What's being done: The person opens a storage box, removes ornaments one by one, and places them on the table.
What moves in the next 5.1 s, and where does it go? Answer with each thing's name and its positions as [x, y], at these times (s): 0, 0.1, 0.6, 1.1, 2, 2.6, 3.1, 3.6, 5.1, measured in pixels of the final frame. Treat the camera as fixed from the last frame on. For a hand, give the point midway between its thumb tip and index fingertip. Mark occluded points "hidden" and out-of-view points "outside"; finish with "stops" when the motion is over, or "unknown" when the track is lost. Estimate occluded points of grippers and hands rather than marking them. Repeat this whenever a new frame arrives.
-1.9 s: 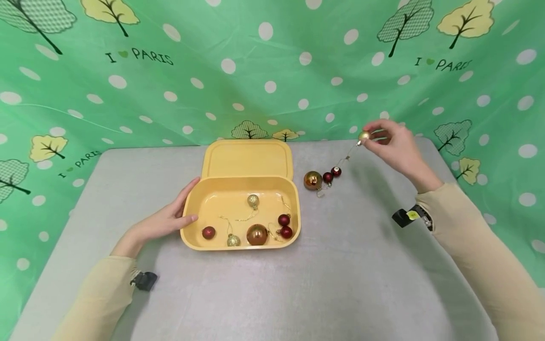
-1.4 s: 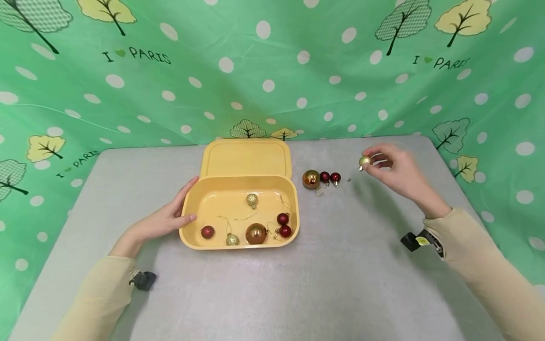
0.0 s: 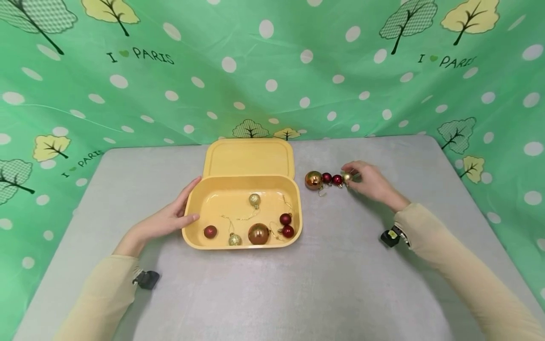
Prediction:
right hand: [344, 176] [345, 176] [347, 173] [329, 183] [288, 201] [262, 203] [247, 203] [245, 198] [253, 203]

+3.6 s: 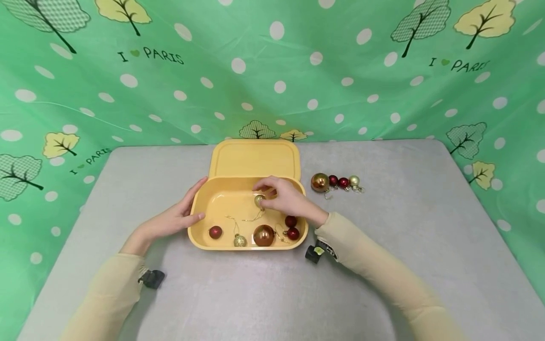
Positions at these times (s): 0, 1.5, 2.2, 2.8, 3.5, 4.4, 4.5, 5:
small textured gold ornament: [260, 201] [265, 203] [299, 191] [331, 186] [357, 179] [366, 180] stops
right hand: [252, 199] [259, 205] [295, 192] [328, 186] [353, 178] [365, 179] stops

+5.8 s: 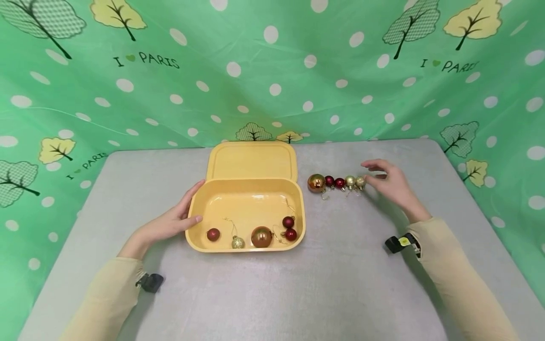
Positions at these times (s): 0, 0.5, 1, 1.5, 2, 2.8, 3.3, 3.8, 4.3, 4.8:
large copper-gold ornament: [261, 237] [261, 237] [261, 237] [261, 237] [261, 237] [254, 238] [253, 237] [254, 232] [259, 220] [276, 211]
right hand: [362, 171] [341, 181] [315, 194] [292, 201] [270, 215] [250, 238] [243, 242] [243, 237] [248, 224] [266, 213]

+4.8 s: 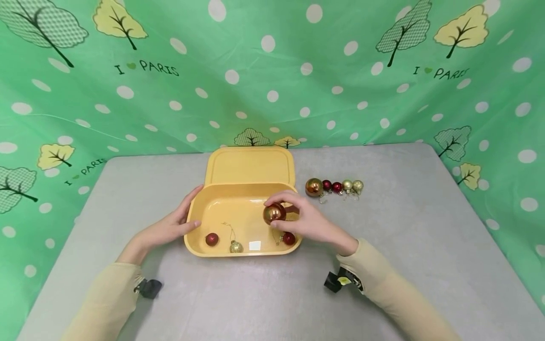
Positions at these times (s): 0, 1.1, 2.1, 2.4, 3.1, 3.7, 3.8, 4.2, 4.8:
large copper-gold ornament: [274, 214] [323, 202] [319, 202] stops
right hand: [265, 217] [319, 201] [317, 202] [317, 201] [323, 195] [300, 206] [295, 209] [280, 218] [264, 226]

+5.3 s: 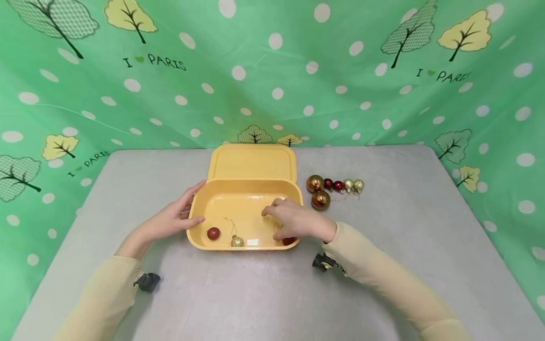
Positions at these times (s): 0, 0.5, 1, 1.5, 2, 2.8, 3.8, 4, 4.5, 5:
small shiny red ornament: [288, 241] [279, 242] [277, 241] [267, 240] [265, 228] [298, 216] [338, 196] [339, 197] [335, 200] [331, 198]
right hand: [265, 228] [269, 238] [272, 245] [261, 242] [260, 229] [295, 216] [337, 196] [338, 197] [333, 200] [333, 199]

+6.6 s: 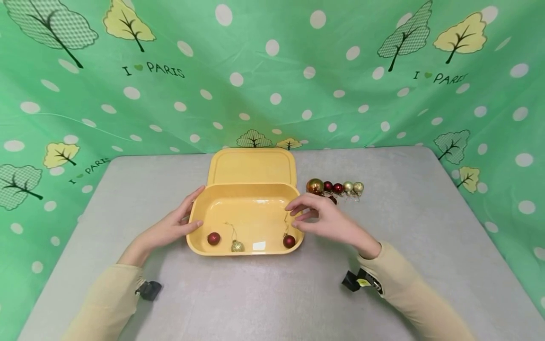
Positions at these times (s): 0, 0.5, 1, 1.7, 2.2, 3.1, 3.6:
small dark red ornament: [289, 242] [289, 242] [289, 242] hidden hidden [258, 231] [273, 219]
right hand: [288, 220] [267, 227] [258, 234] [255, 244] [254, 251] [253, 236] [267, 221]

